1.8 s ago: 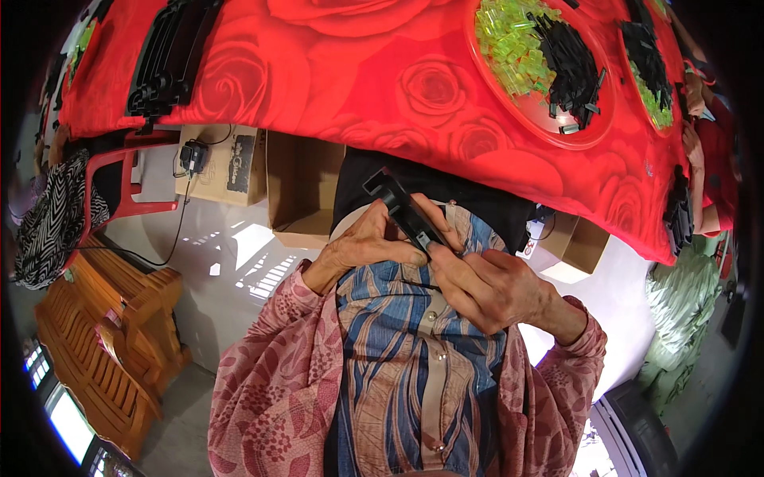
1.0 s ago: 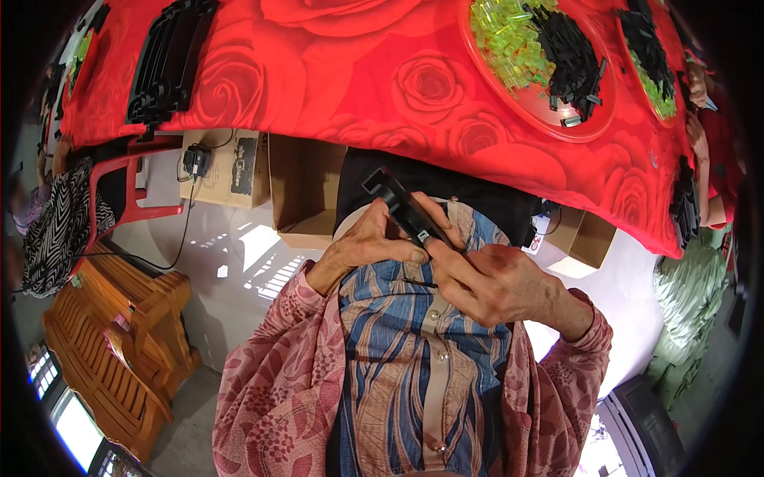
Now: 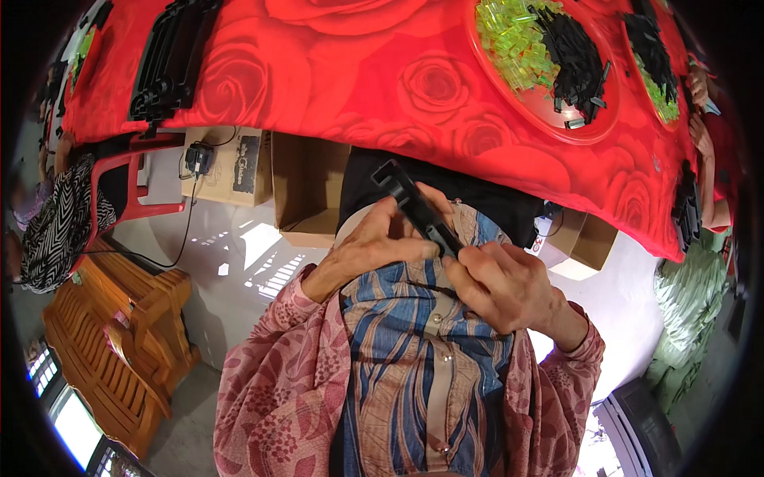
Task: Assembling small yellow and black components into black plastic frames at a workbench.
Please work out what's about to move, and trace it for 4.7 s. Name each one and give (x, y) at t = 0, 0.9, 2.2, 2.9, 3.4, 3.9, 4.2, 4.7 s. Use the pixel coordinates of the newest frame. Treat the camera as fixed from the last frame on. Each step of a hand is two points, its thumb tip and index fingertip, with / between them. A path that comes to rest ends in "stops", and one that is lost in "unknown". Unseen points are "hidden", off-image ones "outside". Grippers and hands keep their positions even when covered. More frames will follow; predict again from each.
long black plastic frame: (420, 212) (421, 259) (473, 141) (475, 143) (489, 146) (477, 141) (479, 143) (481, 153)
left hand: (432, 255)/(447, 214) (310, 223)/(419, 228) (452, 180)/(446, 159) (463, 171)/(455, 146) (470, 166)/(463, 153) (458, 166)/(457, 155) (461, 172)/(460, 161) (449, 175)/(449, 146)
right hand: (467, 279)/(456, 266) (486, 281)/(461, 275) (487, 177)/(496, 161) (495, 157)/(493, 151) (518, 153)/(536, 127) (474, 174)/(506, 124) (476, 169)/(499, 129) (519, 145)/(569, 105)

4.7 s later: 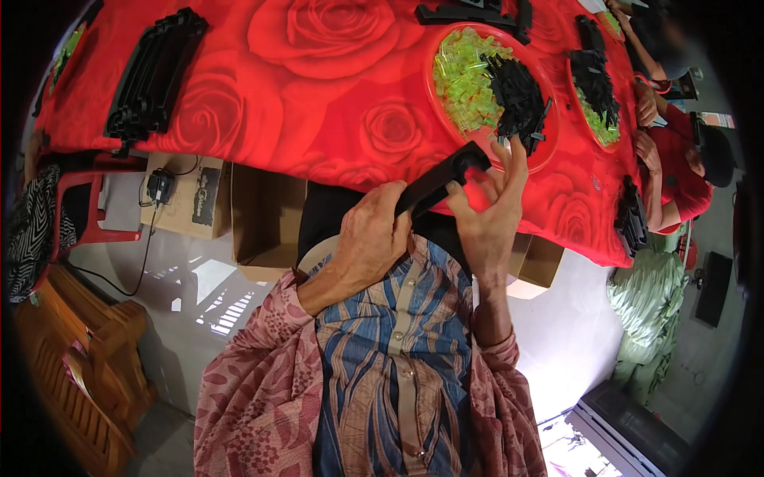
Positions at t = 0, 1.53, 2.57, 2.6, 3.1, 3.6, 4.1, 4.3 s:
long black plastic frame: (430, 188) (412, 244) (407, 241) (407, 240) (401, 208) (414, 222) (416, 232) (414, 235)
left hand: (401, 208)/(401, 183) (393, 255)/(395, 244) (393, 254)/(388, 240) (393, 253)/(388, 240) (384, 194)/(409, 211) (397, 207)/(414, 217) (405, 216)/(419, 222) (406, 216)/(425, 227)
right hand: (463, 180)/(508, 142) (432, 255)/(438, 243) (426, 255)/(430, 238) (427, 255)/(431, 237) (498, 210)/(503, 196) (439, 221)/(444, 205) (455, 212)/(448, 201) (458, 216)/(449, 201)

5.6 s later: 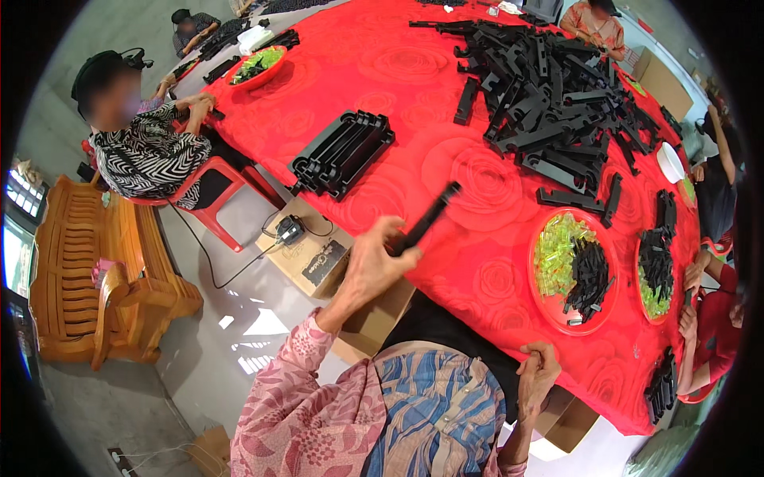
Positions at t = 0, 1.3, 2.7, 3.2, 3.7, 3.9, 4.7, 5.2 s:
long black plastic frame: (420, 227) (364, 153) (358, 160) stops
long black plastic frame: (529, 138) (529, 138) (518, 290) (519, 325) (525, 333) (518, 343) (502, 328) (514, 319)
left hand: (417, 252)/(399, 223) (359, 180)/(351, 173) (482, 281)/(489, 283) (483, 319)/(491, 320) (486, 337)/(496, 333) (479, 356)/(490, 340) (477, 351)/(488, 337) (479, 314)/(491, 315)
right hand: (535, 351)/(530, 348) (524, 348)/(522, 345) (527, 346)/(527, 344) (514, 346)/(517, 336) (506, 346)/(509, 341) (504, 354)/(508, 348) (558, 283)/(564, 278) (555, 334)/(563, 325)

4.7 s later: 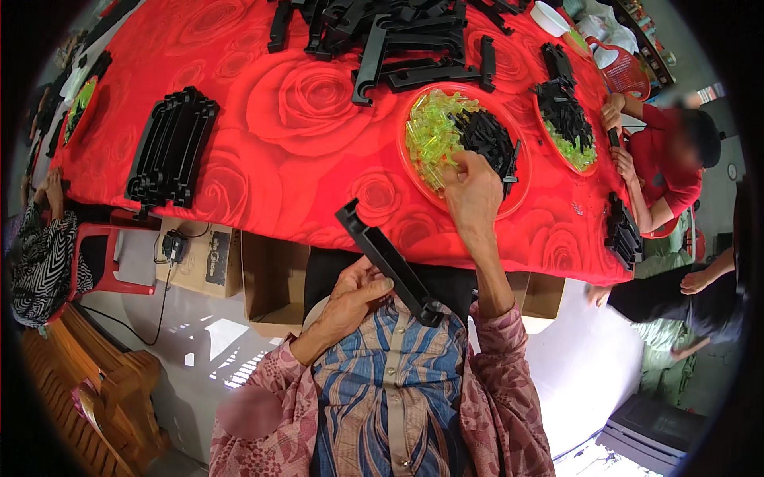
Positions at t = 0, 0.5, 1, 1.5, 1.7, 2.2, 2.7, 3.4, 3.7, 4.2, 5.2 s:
long black plastic frame: (389, 262) (393, 247) (398, 264) (398, 264) (399, 263) (397, 261) (399, 263) (401, 255) (398, 257) (400, 259) (390, 257)
small yellow-green vial: hidden (454, 225) (415, 267) (405, 265) (404, 267) (401, 268) hidden hidden hidden hidden (389, 266)
left hand: (390, 284)/(396, 262) (370, 245)/(387, 238) (377, 269)/(394, 259) (378, 271)/(392, 258) (379, 268)/(392, 257) (376, 266)/(388, 255) (378, 270)/(390, 257) (388, 290)/(388, 260) (385, 286)/(387, 262) (385, 285)/(384, 266) (379, 279)/(379, 265)
right hand: (451, 170)/(456, 162) (470, 230)/(475, 216) (427, 267)/(430, 256) (417, 266)/(420, 257) (418, 264)/(421, 258) (412, 262)/(413, 256) (411, 266)/(414, 258) (405, 267)/(421, 246) (401, 270)/(417, 234) (401, 272)/(414, 240) (391, 281)/(415, 244)

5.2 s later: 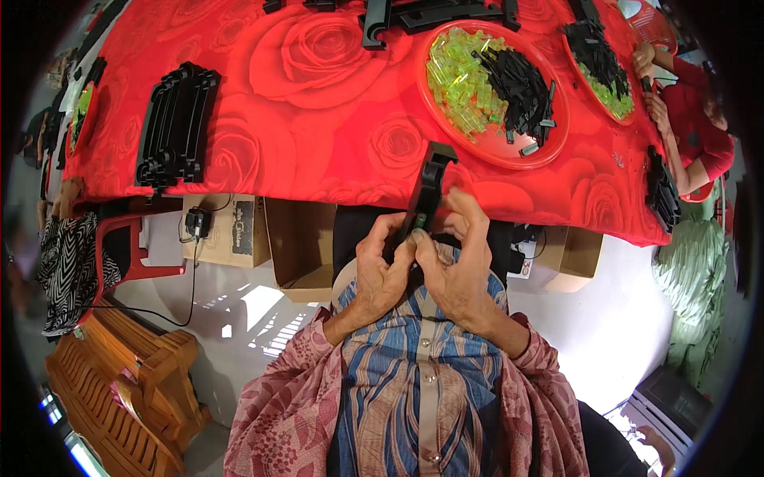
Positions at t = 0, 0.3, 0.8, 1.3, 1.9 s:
right hand: (423, 237)/(448, 195) (426, 230)/(428, 209) (437, 230)/(438, 225) (434, 228)/(440, 225) (429, 235)/(439, 232)

